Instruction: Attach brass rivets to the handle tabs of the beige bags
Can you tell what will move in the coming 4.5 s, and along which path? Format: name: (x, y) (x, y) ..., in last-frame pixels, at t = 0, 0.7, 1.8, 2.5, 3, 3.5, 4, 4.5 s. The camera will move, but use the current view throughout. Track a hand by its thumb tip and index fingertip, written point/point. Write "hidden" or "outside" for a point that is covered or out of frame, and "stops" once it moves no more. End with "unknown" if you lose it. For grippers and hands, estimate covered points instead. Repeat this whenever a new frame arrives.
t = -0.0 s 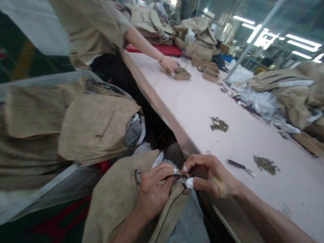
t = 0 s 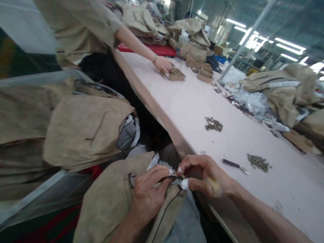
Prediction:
beige canvas bag: (129, 202) (131, 212) (142, 185) (139, 195) (129, 215) (130, 218) (130, 217) (131, 214)
small brass rivet: hidden hidden hidden hidden (259, 171) (230, 179) (188, 190) (188, 188)
left hand: (174, 177)/(177, 178) (187, 176)/(180, 173) (197, 184)/(194, 177) (195, 188)/(194, 180) (190, 195)/(188, 187) (191, 200)/(191, 193) (188, 198)/(189, 191) (189, 197)/(189, 191)
right hand: (187, 187)/(183, 177) (187, 181)/(187, 181) (271, 179)/(270, 176) (261, 169)/(261, 169) (261, 176)/(264, 175) unknown

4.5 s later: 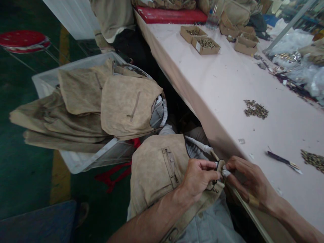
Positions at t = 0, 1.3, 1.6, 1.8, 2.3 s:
beige canvas bag: (168, 180) (166, 193) (167, 190) (169, 186) (166, 187)
left hand: (224, 177)/(222, 171) (225, 187)/(221, 177) (224, 187)/(218, 177) (226, 189)/(216, 175) (225, 186)/(214, 173)
right hand: (229, 175)/(229, 175) (228, 180)/(227, 175) (225, 179)/(227, 171) (223, 175)/(226, 170) (224, 174)/(225, 168)

